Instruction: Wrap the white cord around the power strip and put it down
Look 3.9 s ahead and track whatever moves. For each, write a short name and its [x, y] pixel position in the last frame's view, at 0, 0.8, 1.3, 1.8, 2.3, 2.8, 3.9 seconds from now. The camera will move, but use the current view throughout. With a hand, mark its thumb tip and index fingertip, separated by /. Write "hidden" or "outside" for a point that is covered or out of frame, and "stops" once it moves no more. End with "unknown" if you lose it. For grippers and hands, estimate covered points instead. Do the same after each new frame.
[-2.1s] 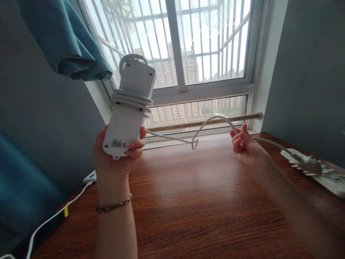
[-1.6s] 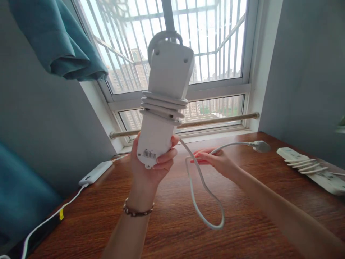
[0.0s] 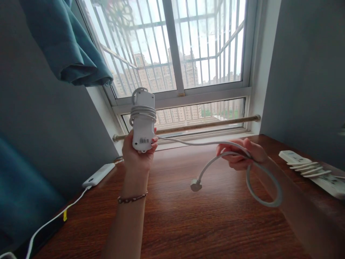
white and blue power strip with white cord: [143, 120] [183, 138] [211, 178] [249, 241] [217, 143] [200, 137] [212, 141]
left hand: [134, 131]/[146, 124] [175, 139]/[180, 141] [203, 188]/[207, 175] [215, 224]/[232, 212] [193, 148]/[218, 156] [186, 143]/[202, 146] [197, 147]/[216, 148]
right hand: [240, 142]/[220, 158] [250, 130]/[247, 126] [232, 150]/[231, 144] [215, 156]/[216, 151] [211, 152]/[213, 155] [213, 141]/[204, 152] unknown

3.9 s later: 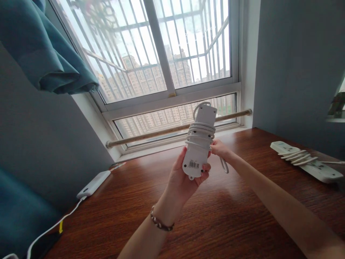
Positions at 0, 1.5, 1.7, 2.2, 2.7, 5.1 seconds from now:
white and blue power strip with white cord: [200, 140] [182, 136] [195, 145] [198, 189] [219, 198] [212, 183]
left hand: [186, 147]/[205, 147] [183, 143]/[181, 142] [196, 151]/[191, 147] [193, 182]/[195, 188] [203, 180]/[200, 193] [206, 176]/[204, 174]

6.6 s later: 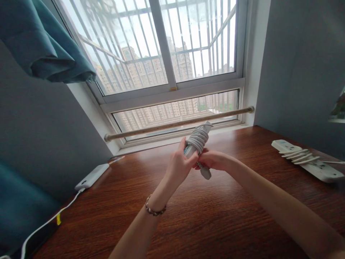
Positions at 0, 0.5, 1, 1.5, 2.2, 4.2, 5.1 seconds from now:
white and blue power strip with white cord: [197, 141] [198, 143] [201, 145] [204, 141] [207, 154] [266, 161] [283, 167]
left hand: [196, 153]/[186, 137] [204, 157]/[193, 146] [203, 159]/[198, 152] [204, 157]/[199, 146] [217, 168]/[216, 160] [281, 170]/[277, 171] [305, 178]/[293, 176]
right hand: [195, 162]/[192, 160] [199, 149]/[195, 153] [196, 156]/[205, 163] [201, 149]/[204, 156] [215, 160]/[219, 167] [284, 159]/[279, 160] [300, 163]/[306, 163]

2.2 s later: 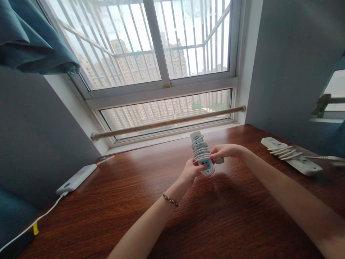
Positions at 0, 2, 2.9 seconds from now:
white and blue power strip with white cord: [201, 153] [256, 158] [271, 163]
left hand: [211, 165]/[209, 158] [269, 166]/[266, 168] [290, 173]/[280, 172]
right hand: [208, 158]/[212, 164] [272, 155]/[268, 157] [286, 159]/[291, 159]

